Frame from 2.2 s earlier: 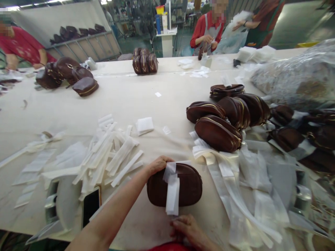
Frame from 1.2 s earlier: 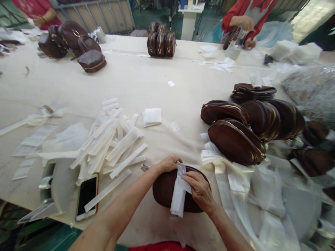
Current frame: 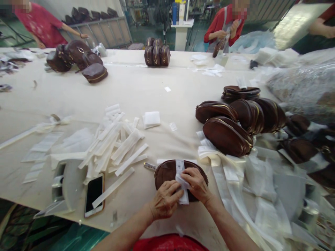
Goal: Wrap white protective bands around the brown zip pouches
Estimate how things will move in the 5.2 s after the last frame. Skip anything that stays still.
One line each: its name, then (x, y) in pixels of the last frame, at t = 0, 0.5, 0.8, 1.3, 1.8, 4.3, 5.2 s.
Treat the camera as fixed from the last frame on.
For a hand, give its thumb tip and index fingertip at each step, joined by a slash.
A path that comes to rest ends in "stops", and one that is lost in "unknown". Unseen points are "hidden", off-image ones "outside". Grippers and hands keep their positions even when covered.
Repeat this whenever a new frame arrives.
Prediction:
long white protective sheet: hidden hidden hidden hidden hidden outside (157, 198)
right hand: (187, 178)/(179, 177) (184, 184)/(179, 181) (183, 188)/(180, 184) (190, 204)/(182, 189) (187, 198)/(180, 191) outside (189, 213)/(188, 207)

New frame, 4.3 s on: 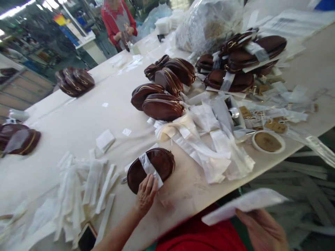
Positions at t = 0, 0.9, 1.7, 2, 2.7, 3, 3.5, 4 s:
translucent white protective band: (148, 166) (146, 168) (142, 172) (126, 159) (136, 151) (138, 153) (138, 167) (144, 170)
long white protective sheet: (245, 205) (140, 202) stops
left hand: (151, 188)/(158, 180) (151, 188)/(156, 181) (152, 189)/(156, 183) (154, 189)/(157, 183) (156, 189)/(157, 183) (155, 188)/(157, 183) (156, 187)/(157, 184) (160, 191)/(161, 191)
right hand: (240, 212)/(238, 203) (172, 189)/(170, 185) (172, 208)/(166, 214) (158, 177)/(146, 175) (139, 149)/(138, 153) (137, 154)/(140, 159) (148, 168)/(139, 168) (153, 178)/(139, 177)

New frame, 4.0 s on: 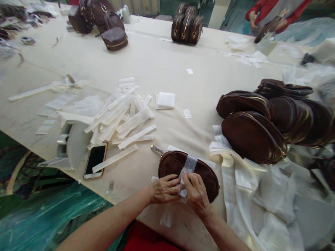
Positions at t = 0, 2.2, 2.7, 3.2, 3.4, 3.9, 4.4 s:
brown oval zip pouch: (188, 177) hidden hidden (183, 172) (188, 173) stops
right hand: (187, 184)/(182, 172) (185, 225)/(186, 216) unknown

